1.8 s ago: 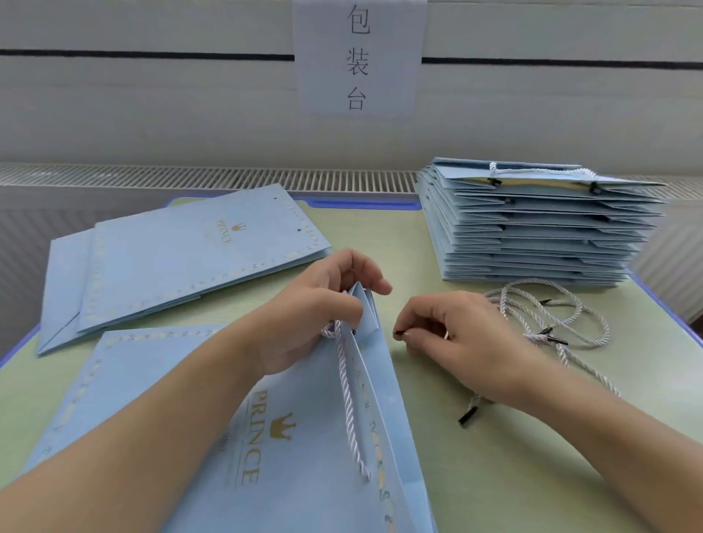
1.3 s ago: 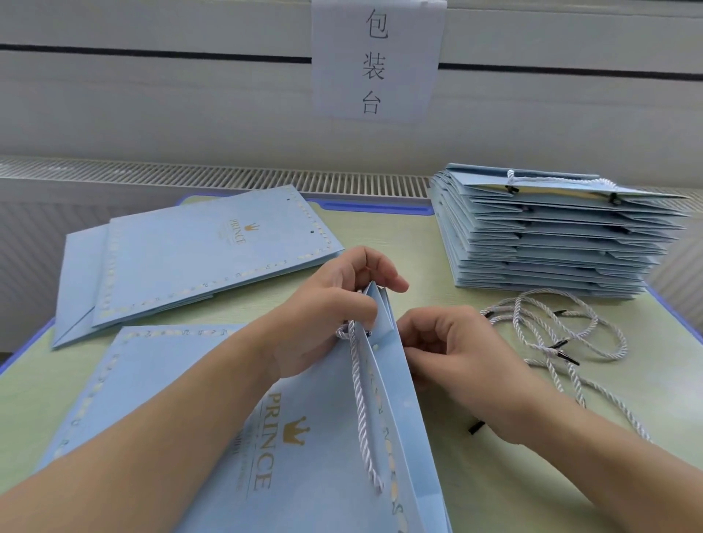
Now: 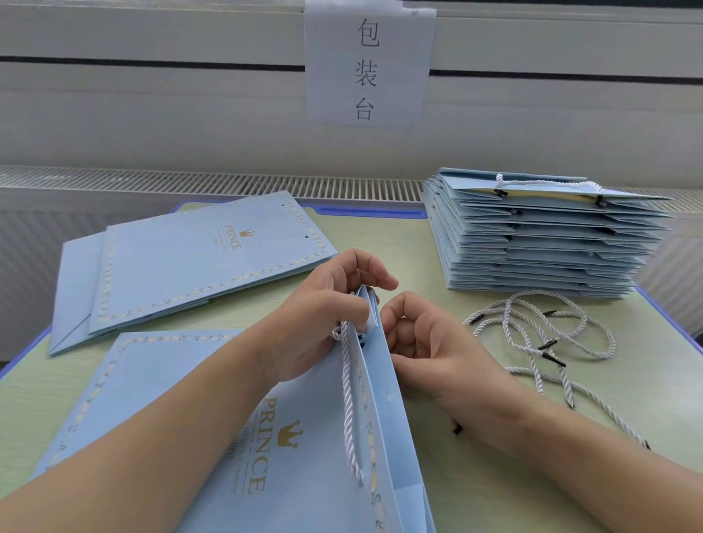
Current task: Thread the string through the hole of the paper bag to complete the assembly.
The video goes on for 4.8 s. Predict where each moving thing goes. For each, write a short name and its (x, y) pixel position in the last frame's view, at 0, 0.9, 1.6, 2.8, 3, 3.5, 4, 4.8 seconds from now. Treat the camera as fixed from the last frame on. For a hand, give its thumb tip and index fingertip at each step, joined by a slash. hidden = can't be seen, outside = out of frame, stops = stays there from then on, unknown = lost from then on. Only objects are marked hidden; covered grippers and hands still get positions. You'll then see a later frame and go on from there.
white twisted cord with black tips: (544, 376) (525, 372) (517, 376) (447, 346) (486, 325) (552, 232) (457, 352) (439, 346)
left hand: (358, 334)/(394, 290) (353, 333)/(387, 285) (360, 337)/(389, 292) (352, 326)/(377, 283) (352, 326)/(377, 283) (351, 325)/(376, 282) (343, 319)/(369, 276) (328, 306)/(353, 261)
right hand: (365, 363)/(376, 338) (377, 356)/(388, 354) (359, 358)/(356, 371) (422, 340)/(420, 349) (455, 324)/(455, 321) (627, 223)/(574, 224) (504, 315)/(463, 316) (388, 432)/(390, 441)

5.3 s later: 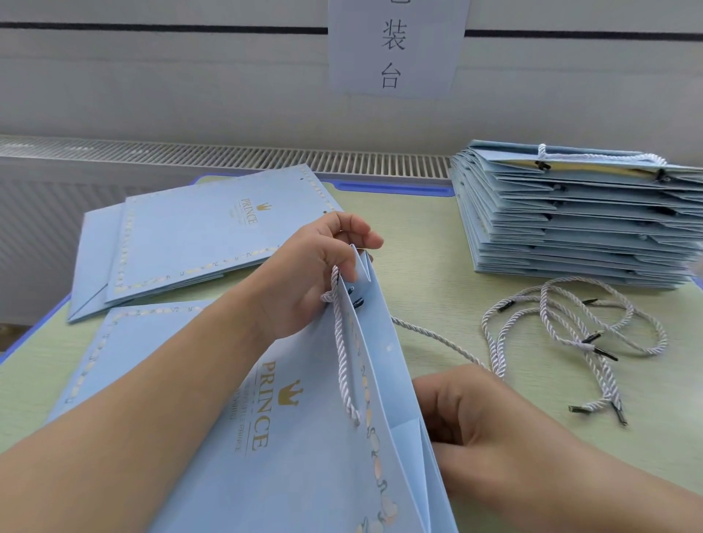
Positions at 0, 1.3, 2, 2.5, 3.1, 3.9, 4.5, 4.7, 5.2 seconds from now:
light blue paper bag: (255, 423) (254, 419) (256, 420) (253, 419) (254, 419) (255, 407) (418, 287) (530, 133) outside
white twisted cord with black tips: (467, 355) (436, 349) (457, 357) (431, 341) (464, 376) (488, 362) (563, 203) (583, 161) (627, 68)
left hand: (346, 284)/(373, 239) (348, 293)/(373, 272) (354, 303)/(374, 276) (351, 295)/(368, 265) (342, 290)/(361, 258) (395, 229)/(397, 207) (469, 112)/outside (455, 40)/outside outside
right hand: (375, 433)/(348, 436) (372, 437)/(361, 444) (391, 434)/(343, 440) (386, 428)/(382, 431) (479, 357)/(429, 360) (459, 280)/(407, 222) (575, 134)/(485, 184) outside outside

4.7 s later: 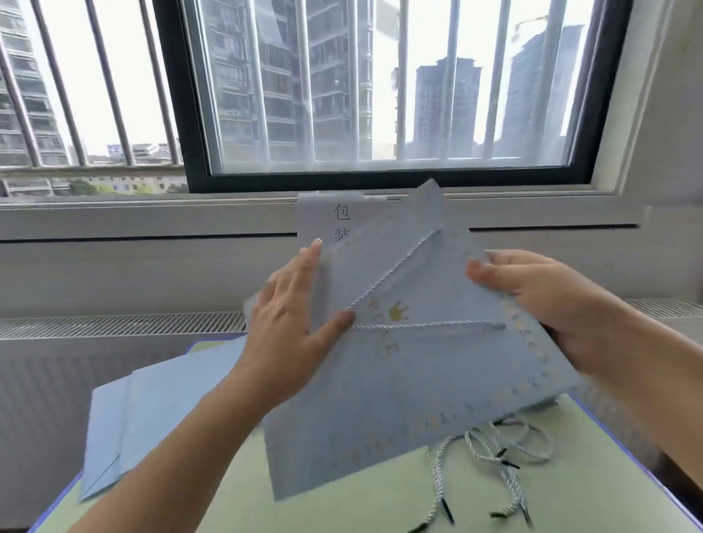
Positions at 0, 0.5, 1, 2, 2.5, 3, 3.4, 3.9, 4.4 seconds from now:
light blue paper bag: (401, 341) (449, 208) (467, 304) (466, 311) stops
light blue paper bag: (176, 401) (176, 401) (176, 401) (176, 401) (218, 397) (279, 447) outside outside outside
white twisted cord with black tips: (447, 336) (462, 279) (457, 314) hidden hidden hidden hidden hidden hidden
white twisted cord with black tips: (453, 440) (453, 440) (453, 440) (453, 440) (453, 440) (453, 440) (453, 440) (431, 451) (487, 463)
left hand: (357, 311)/(326, 235) (417, 238)/(425, 242) (389, 261)/(393, 250) (373, 348)/(355, 311) (307, 387)/(286, 387) (366, 416)/(346, 380) (395, 440)/(363, 428) (386, 443)/(361, 431) (360, 432)/(369, 413)
right hand: (455, 269)/(430, 286) (478, 194)/(456, 173) (475, 287)/(439, 271) (460, 319)/(458, 299) (344, 369)/(365, 385) (372, 415)/(357, 415) (390, 523)/(389, 517) (404, 453)/(408, 458) (368, 452)/(369, 458)

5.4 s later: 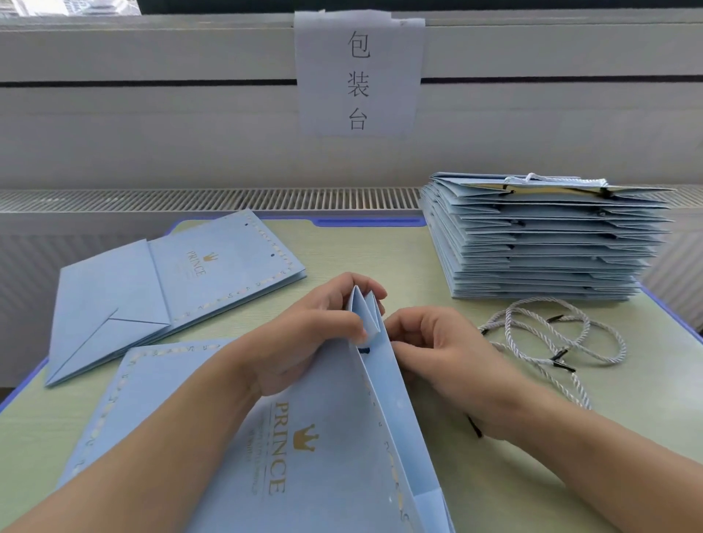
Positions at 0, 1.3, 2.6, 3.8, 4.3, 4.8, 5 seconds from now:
white twisted cord with black tips: (516, 356) (513, 361) (509, 313) (451, 352) (444, 366) (449, 369) (440, 365)
left hand: (366, 347)/(391, 306) (362, 334)/(386, 294) (358, 328)/(382, 297) (330, 308)/(353, 276) (333, 308)/(353, 275) (329, 306)/(352, 271) (327, 308)/(351, 267)
right hand: (376, 347)/(360, 346) (375, 335)/(379, 331) (564, 248)/(516, 236) (377, 442)/(344, 448) (373, 455)/(330, 440) (379, 458)/(361, 462) (376, 457)/(368, 455)

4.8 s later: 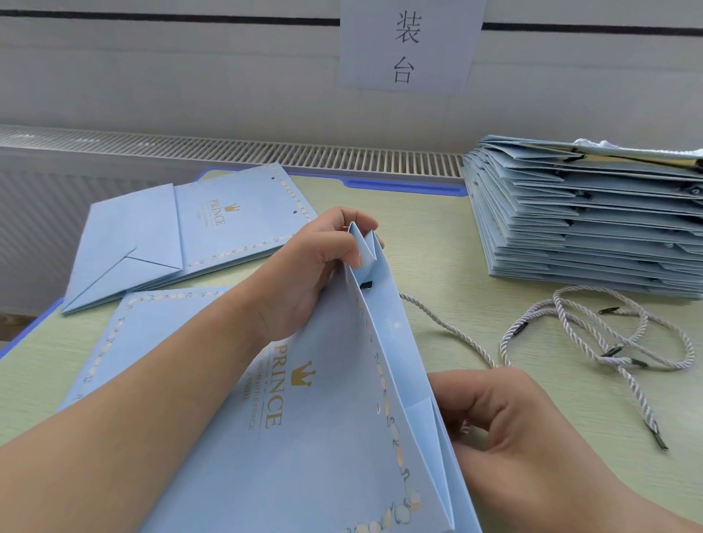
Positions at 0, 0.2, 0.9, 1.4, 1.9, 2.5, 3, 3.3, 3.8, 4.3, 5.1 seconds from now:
light blue paper bag: (266, 404) (266, 402) (266, 402) (266, 408) (268, 408) (265, 403) (268, 407) (268, 406) (262, 406) (81, 174) (312, 417)
white twisted cord with black tips: (481, 352) (471, 346) (429, 320) (477, 347) (488, 351) (494, 394) (486, 324) (543, 288) (499, 366) (433, 387) (356, 411)
left hand: (354, 268)/(383, 233) (351, 270)/(382, 228) (353, 276)/(383, 227) (360, 287)/(389, 244) (362, 289)/(391, 247) (353, 280)/(382, 239) (353, 281)/(383, 237) (356, 286)/(387, 243) (430, 278)/(418, 231) unknown
right hand: (394, 435)/(374, 437) (392, 435)/(382, 431) (395, 434)/(400, 406) (420, 439)/(362, 417) (389, 422)/(379, 414) (443, 321)/(423, 278) (461, 304)/(425, 253) (577, 312)/(490, 251) (446, 271)/(427, 253) (475, 174)/(460, 204) (482, 400)/(433, 385)

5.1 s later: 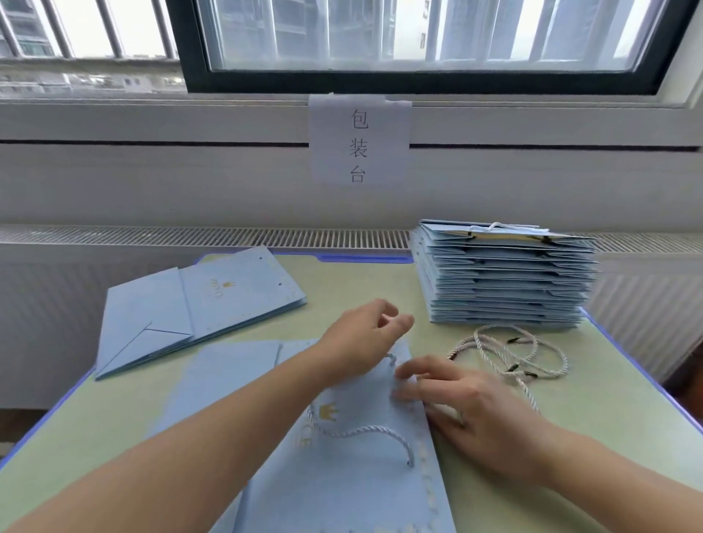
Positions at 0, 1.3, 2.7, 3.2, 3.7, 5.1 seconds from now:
light blue paper bag: (302, 440) (270, 432) (268, 434) (270, 437) (268, 433) (262, 433)
white twisted cord with black tips: (335, 432) (274, 439) (271, 437) (276, 444) (273, 440) (271, 433)
white twisted cord with black tips: (467, 345) (419, 339) (415, 389) (448, 365) (443, 365) (451, 291)
left hand: (411, 315)/(400, 313) (357, 353)/(386, 324) (357, 350)/(384, 321) (359, 353)/(384, 323) (357, 351)/(383, 324) (349, 342)/(369, 313)
right hand: (423, 409)/(387, 400) (398, 353)/(398, 355) (370, 362)/(361, 353) (365, 378)/(346, 374) (366, 355)/(365, 357) (476, 287)/(456, 286)

